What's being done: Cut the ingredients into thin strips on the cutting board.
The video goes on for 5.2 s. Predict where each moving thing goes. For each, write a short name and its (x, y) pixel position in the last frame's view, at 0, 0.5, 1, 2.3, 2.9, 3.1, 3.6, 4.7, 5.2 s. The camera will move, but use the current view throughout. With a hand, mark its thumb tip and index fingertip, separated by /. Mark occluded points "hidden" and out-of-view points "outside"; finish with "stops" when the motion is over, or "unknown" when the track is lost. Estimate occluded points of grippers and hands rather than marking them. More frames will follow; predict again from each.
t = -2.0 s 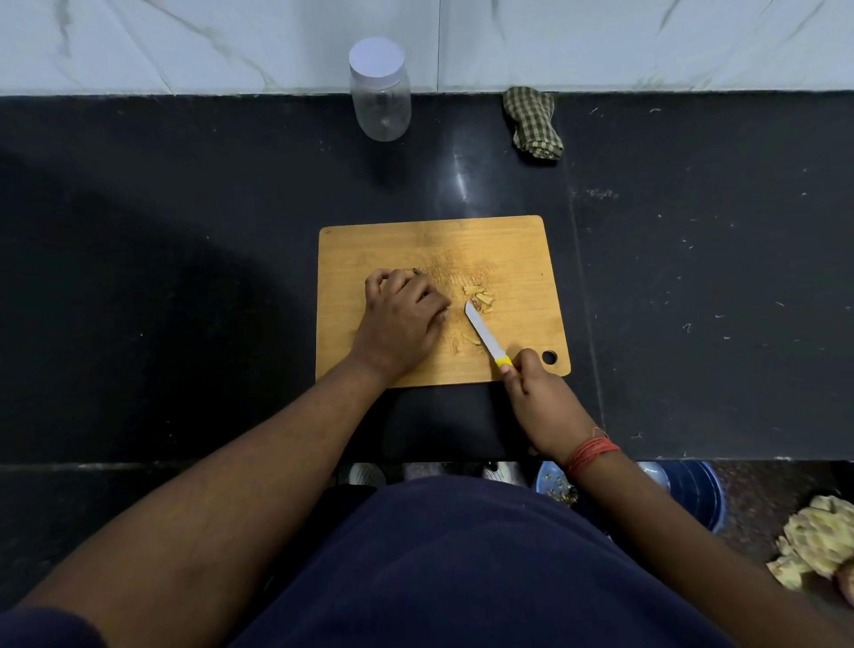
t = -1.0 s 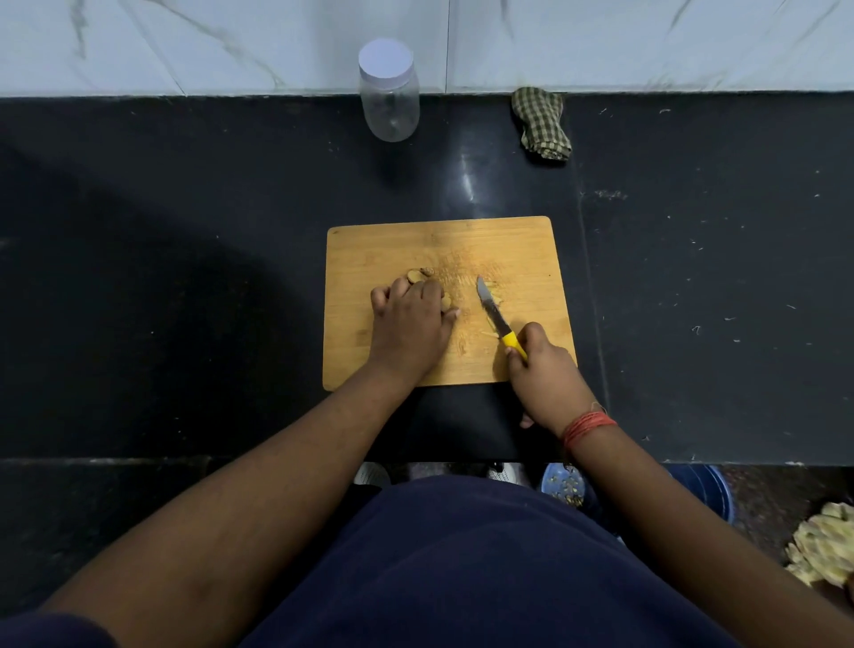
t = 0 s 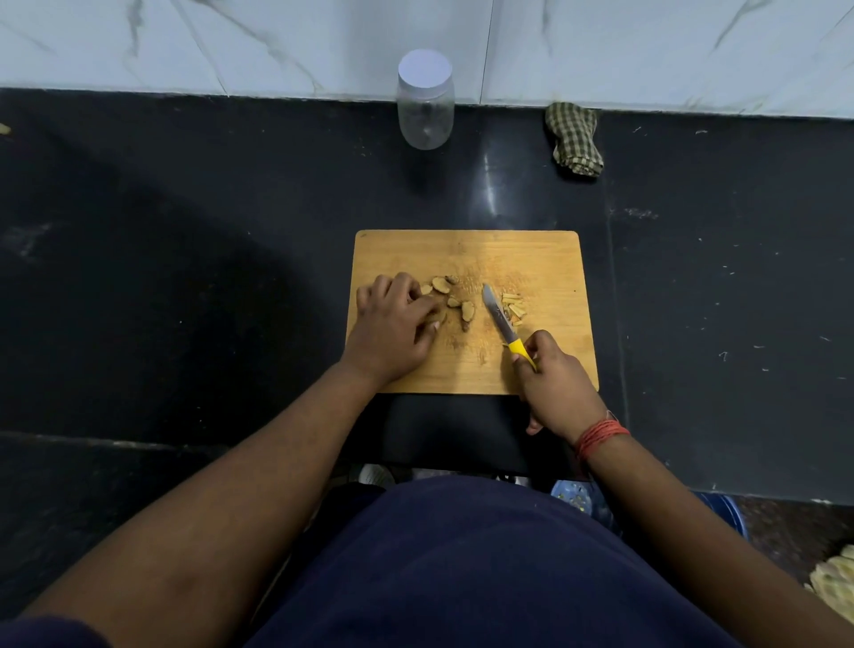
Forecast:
yellow-handled knife: (507, 329) (506, 328) (498, 342) (515, 328) (516, 320) (514, 325) (499, 337) (516, 364) (492, 340)
stack of oval ginger slices: (468, 311) (468, 311) (468, 311) (469, 313) (470, 316) (474, 318) (480, 322) stops
left hand: (434, 323)/(430, 305) (434, 325)/(433, 303) (455, 300)/(452, 295) (464, 316)/(464, 291) (466, 324)/(465, 313) (472, 325)/(469, 316) stops
right hand: (517, 353)/(522, 357) (515, 349)/(522, 353) (509, 361)/(516, 361) (527, 348)/(532, 361) (524, 340)/(525, 352) (520, 352)/(522, 348) (510, 376)/(500, 362) (529, 419)/(519, 393) (495, 378)/(493, 367)

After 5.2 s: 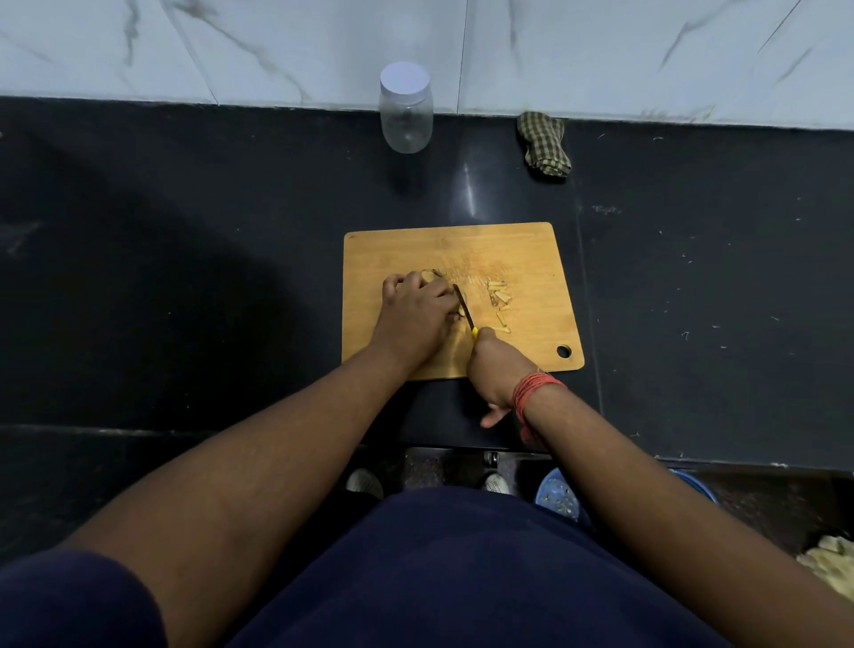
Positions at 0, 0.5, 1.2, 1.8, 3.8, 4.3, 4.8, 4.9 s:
yellow-handled knife: (471, 321) (473, 341) (478, 325) (468, 320) (468, 325) (471, 341) (490, 341) (496, 336)
right hand: (474, 355)/(473, 347) (488, 386)/(485, 372) (493, 365)/(481, 352) (474, 359)/(471, 344) (476, 358)/(475, 344) (480, 376)/(479, 369) (504, 378)/(502, 367) (509, 377)/(500, 364)

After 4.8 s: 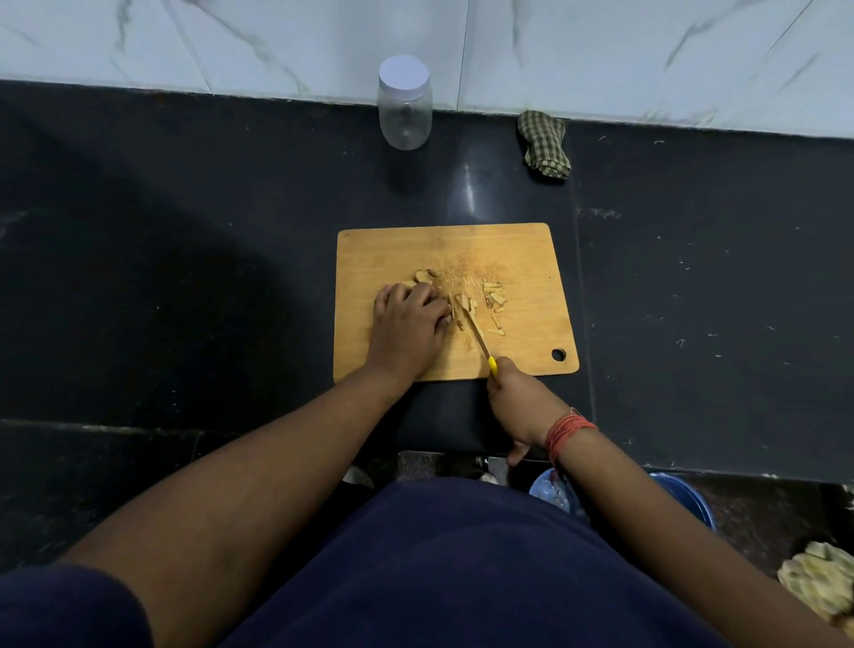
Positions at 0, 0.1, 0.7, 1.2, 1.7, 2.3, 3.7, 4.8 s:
yellow-handled knife: (483, 345) (490, 340) (478, 338) (480, 333) (490, 324) (489, 341) (500, 314) (473, 309)
left hand: (445, 318)/(443, 312) (443, 317)/(443, 310) (420, 306)/(417, 286) (399, 296)/(392, 273) (422, 282)/(416, 258) (429, 274)/(428, 262) (458, 298)/(433, 290) (395, 283)/(392, 271)
right hand: (497, 382)/(495, 371) (501, 382)/(493, 368) (493, 374)/(480, 352) (497, 367)/(485, 349) (502, 360)/(492, 348) (498, 371)/(496, 361) (503, 334)/(508, 344) (483, 332)/(487, 337)

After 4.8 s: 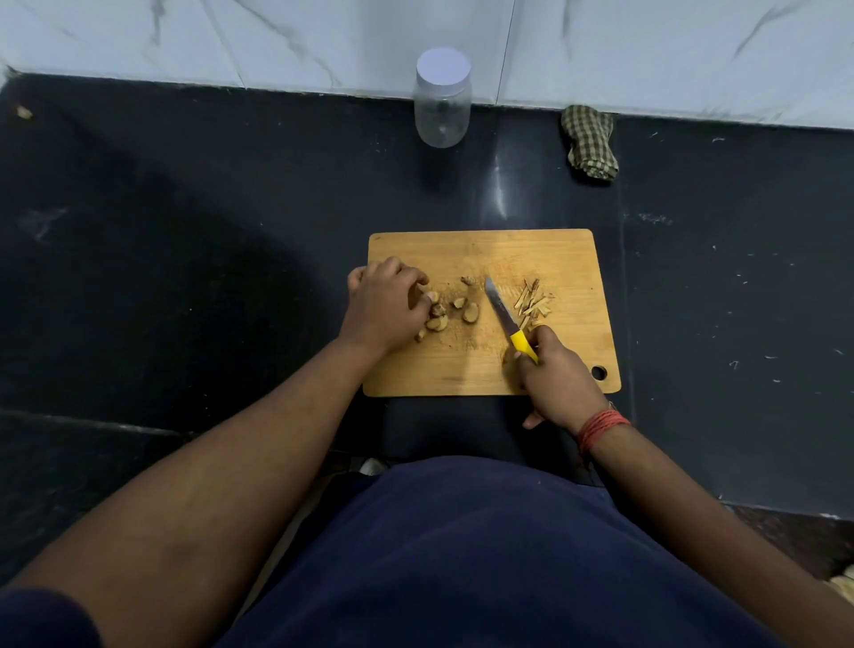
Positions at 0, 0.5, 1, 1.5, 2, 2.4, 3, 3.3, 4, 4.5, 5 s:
yellow-handled knife: (510, 323) (516, 324) (525, 326) (525, 328) (526, 325) (520, 325) (490, 330) (483, 331) (494, 331) (501, 332) (481, 332)
left hand: (428, 292)/(424, 278) (456, 302)/(441, 291) (482, 317)/(469, 287) (477, 320)/(469, 298) (471, 312)/(469, 295) (472, 310)/(466, 308) (472, 310)/(469, 312) (466, 313)/(466, 314) (461, 316)/(464, 307) (464, 314)/(466, 307) (457, 315)/(461, 319)
right hand: (520, 349)/(524, 354) (526, 350)/(527, 348) (534, 354)/(537, 355) (535, 355)/(537, 356) (536, 344)/(535, 360) (520, 341)/(525, 359) (501, 370)/(497, 349) (465, 426)/(508, 413) unknown

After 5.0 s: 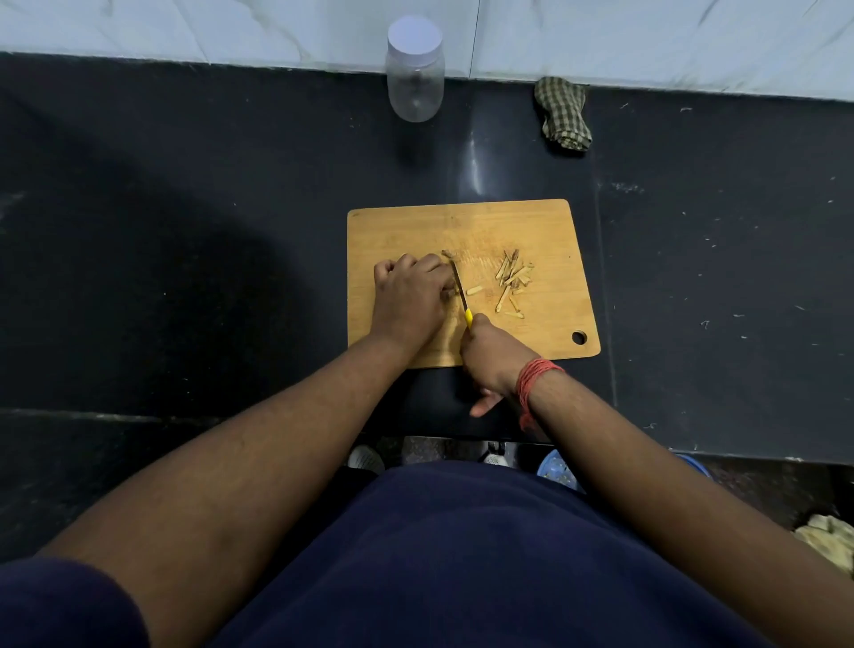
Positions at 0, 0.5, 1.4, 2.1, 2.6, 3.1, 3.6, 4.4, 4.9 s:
yellow-handled knife: (464, 302) (463, 302) (487, 300) (467, 301) (460, 303) (463, 315) (481, 323) (461, 305) (460, 305)
right hand: (467, 340)/(465, 334) (467, 345)/(464, 331) (490, 339)/(487, 331) (476, 338)/(473, 325) (476, 351)/(467, 329) (471, 355)/(472, 342) (494, 367)/(494, 355) (472, 345)/(470, 334) (464, 347)/(468, 335)

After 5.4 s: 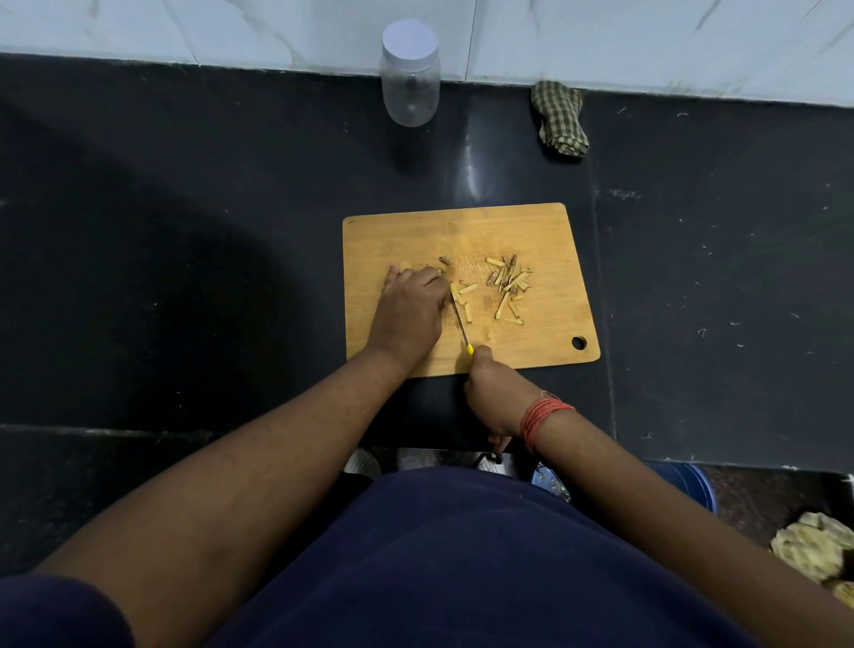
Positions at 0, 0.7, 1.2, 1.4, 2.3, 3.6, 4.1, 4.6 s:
yellow-handled knife: (464, 334) (487, 332) (502, 322) (491, 326) (500, 324) (491, 318) (500, 320) (508, 316)
left hand: (436, 301)/(441, 303) (440, 302)/(443, 298) (450, 295)/(448, 291) (457, 291)/(457, 277) (396, 295)/(397, 279) (392, 290)/(391, 269) (404, 278)/(407, 273) (451, 267)/(459, 259)
right hand: (477, 375)/(478, 366) (504, 362)/(490, 351) (522, 358)/(506, 344) (509, 360)/(496, 349) (515, 357)/(505, 345) (506, 351)/(495, 334) (510, 352)/(503, 345) (516, 347)/(509, 346)

